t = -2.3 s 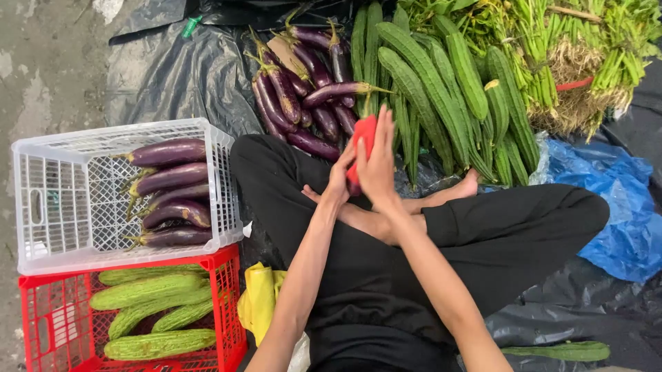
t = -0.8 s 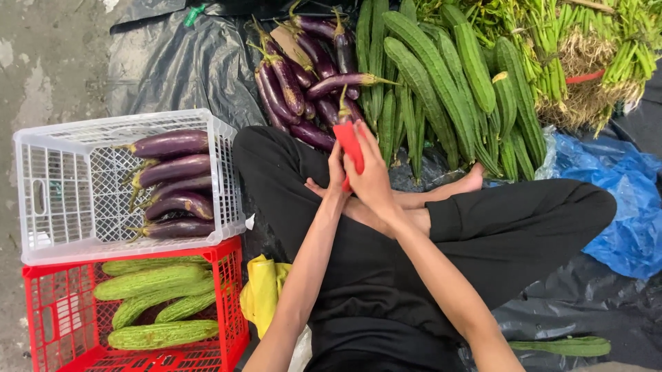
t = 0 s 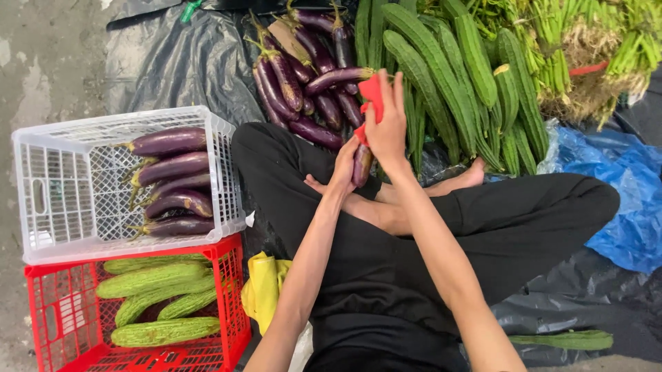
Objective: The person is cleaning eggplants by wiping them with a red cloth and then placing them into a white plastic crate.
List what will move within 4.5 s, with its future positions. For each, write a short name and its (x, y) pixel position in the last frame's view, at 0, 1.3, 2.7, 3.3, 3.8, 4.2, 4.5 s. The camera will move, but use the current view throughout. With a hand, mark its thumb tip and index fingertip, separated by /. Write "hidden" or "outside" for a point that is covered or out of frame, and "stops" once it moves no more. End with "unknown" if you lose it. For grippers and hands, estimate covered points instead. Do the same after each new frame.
red cloth: (371, 98) (352, 115) (357, 161) (409, 150) (405, 159) (394, 150) (400, 152)
plump purple eggplant: (363, 157) (354, 152) (352, 135) (370, 142) (366, 148) (367, 148) (369, 153)
left hand: (357, 137)/(365, 129) (345, 134)/(355, 137) (342, 129)/(345, 112) (367, 144)/(358, 128) (372, 146)/(355, 152) (358, 137)/(346, 142) (362, 143)/(361, 128)
right hand: (371, 105)/(381, 67) (344, 123)/(349, 103) (347, 172)/(361, 138) (403, 146)/(405, 151) (393, 151)/(402, 151) (381, 166)/(390, 148) (377, 170)/(394, 140)

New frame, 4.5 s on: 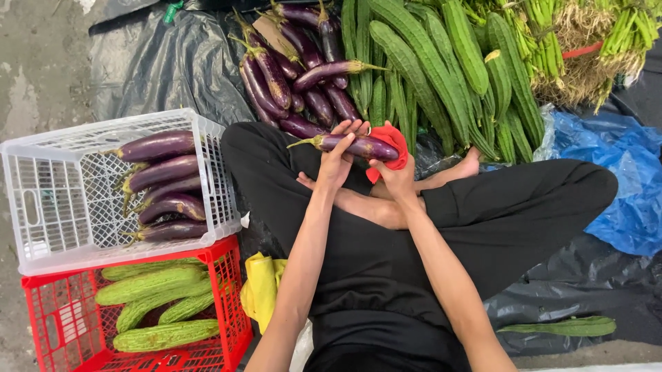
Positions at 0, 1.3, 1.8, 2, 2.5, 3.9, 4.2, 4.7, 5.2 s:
red cloth: (389, 145) (383, 151) (377, 149) (378, 156) (381, 158) (374, 162) (376, 161) (369, 161) (371, 182)
plump purple eggplant: (358, 147) (350, 141) (346, 142) (347, 148) (355, 136) (354, 134) (360, 139) (361, 141) (359, 126)
left hand: (351, 136)/(349, 122) (355, 128)/(348, 122) (355, 129)/(345, 130) (361, 142)/(351, 134) (354, 141)/(354, 109) (368, 141)/(352, 116) (374, 148)/(362, 121) (373, 149)/(359, 130) (323, 127)/(351, 120)
right hand: (367, 163)/(382, 132) (363, 155)/(376, 136) (353, 168)/(371, 128) (351, 177)/(363, 140) (361, 168)/(371, 132) (361, 169)/(366, 136) (360, 162)/(368, 138) (356, 161)/(368, 136) (342, 146)/(368, 118)

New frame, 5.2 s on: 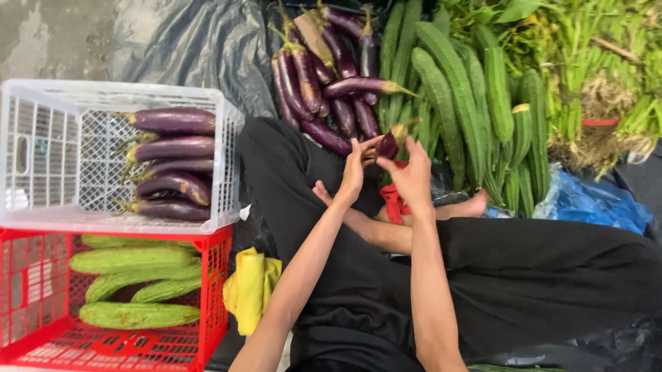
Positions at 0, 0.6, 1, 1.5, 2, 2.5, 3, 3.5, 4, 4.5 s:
red cloth: (393, 203) (391, 194) (386, 194) (393, 187) (394, 206) (393, 194) (421, 179) (402, 160) (440, 156) (400, 168)
plump purple eggplant: (389, 145) (177, 130) (157, 174) (175, 167) stops
slender purple eggplant: (356, 85) (356, 85) (356, 85) (356, 85) (357, 107) (347, 149) (395, 149) (399, 162) (424, 159) (420, 157)
left hand: (354, 138)/(381, 136) (375, 166)/(385, 165) (376, 174)/(384, 171) (384, 173)/(387, 168) (385, 170)/(388, 156) (344, 135)/(346, 131) (399, 169)/(389, 184) (393, 188)/(386, 192) (378, 189)/(408, 153) (385, 158)/(380, 125)
right hand: (372, 162)/(402, 139) (197, 155)/(173, 116) (168, 183)/(160, 167) (267, 149)/(257, 124) (383, 139)/(404, 103) (383, 181)/(383, 169) (441, 179)/(446, 169) (404, 163)/(414, 140) (460, 152)/(453, 147) (393, 161)/(412, 148)

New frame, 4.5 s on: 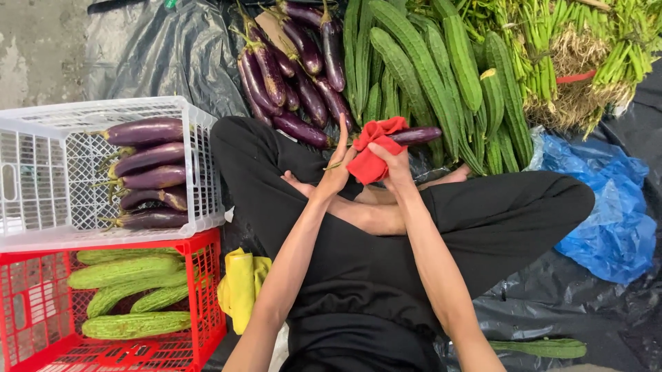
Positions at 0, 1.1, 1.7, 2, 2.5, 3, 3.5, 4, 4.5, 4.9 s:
red cloth: (374, 151) (369, 149) (404, 145) (416, 146) (390, 156) (384, 154) (373, 155) (380, 149) (363, 155) (359, 160)
slender purple eggplant: (398, 138) (388, 136) (406, 152) (382, 150) (367, 135) (347, 154) (360, 176) (366, 172) (359, 170) (352, 163)
left hand: (353, 142)/(344, 110) (352, 149)/(359, 118) (350, 159)/(364, 123) (330, 149)/(345, 126) (317, 140)/(339, 128) (322, 125)/(335, 115) (357, 137)/(357, 155) (356, 136)/(357, 119) (350, 137)/(365, 148) (343, 126)/(367, 129)
right hand: (364, 145)/(382, 129) (349, 156)/(373, 135) (395, 134)/(426, 126) (413, 134)/(443, 130) (428, 141)/(408, 116) (404, 133)/(412, 114) (372, 146)/(381, 135) (376, 140)/(379, 131) (349, 159)/(356, 148) (344, 175)/(360, 147)

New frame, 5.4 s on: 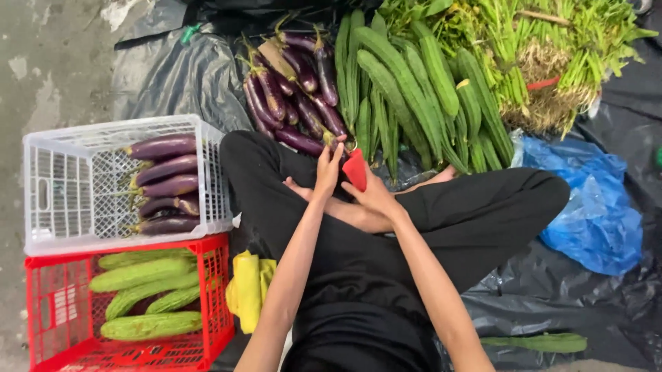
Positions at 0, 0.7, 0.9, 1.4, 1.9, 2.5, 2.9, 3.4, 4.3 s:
red cloth: (355, 169) (358, 171) (360, 171) (362, 172) (368, 168) (388, 171) (408, 137) (413, 123) (373, 132)
slender purple eggplant: (344, 160) (344, 164) (344, 162) (346, 164) (344, 157) (362, 167) (373, 145) (374, 118) (383, 115)
left hand: (345, 142)/(338, 135) (336, 146)/(341, 138) (336, 146)/(344, 140) (341, 145)/(337, 161) (331, 142)/(335, 136) (333, 154)/(343, 153) (345, 158)/(358, 151) (334, 144)/(356, 140) (344, 143)/(355, 128)
right hand: (337, 187)/(358, 160) (340, 185)/(363, 162) (341, 185)/(364, 162) (346, 183)/(365, 161) (349, 178)/(361, 163) (393, 159)/(393, 162) (410, 134)/(410, 130) (434, 133)/(418, 114) (384, 142)/(360, 144)

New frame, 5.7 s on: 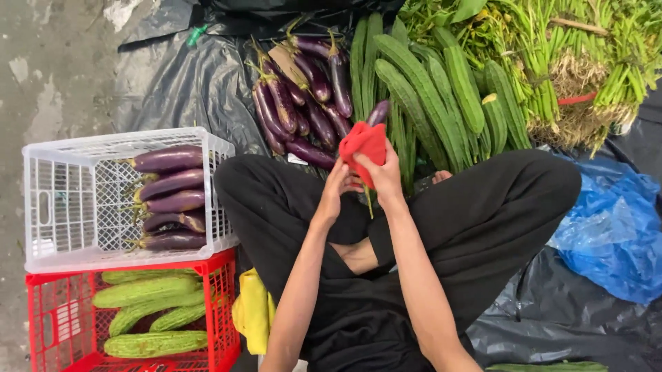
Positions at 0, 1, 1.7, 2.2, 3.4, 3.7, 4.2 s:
red cloth: (363, 148) (378, 130) (364, 146) (355, 143) (353, 146) (353, 145) (362, 131)
slender purple eggplant: (370, 134) (358, 151) (352, 160) (348, 164) (346, 163) (346, 162) (347, 154)
left hand: (345, 167)/(347, 150) (349, 165)/(351, 142) (347, 164)/(352, 150) (358, 170)/(357, 168) stops
right hand: (352, 155)/(366, 139) (362, 120)/(374, 109) (377, 122)/(346, 126) (340, 165)/(336, 133) (340, 161)/(339, 137) (340, 160)/(338, 132) (350, 127)/(350, 122)

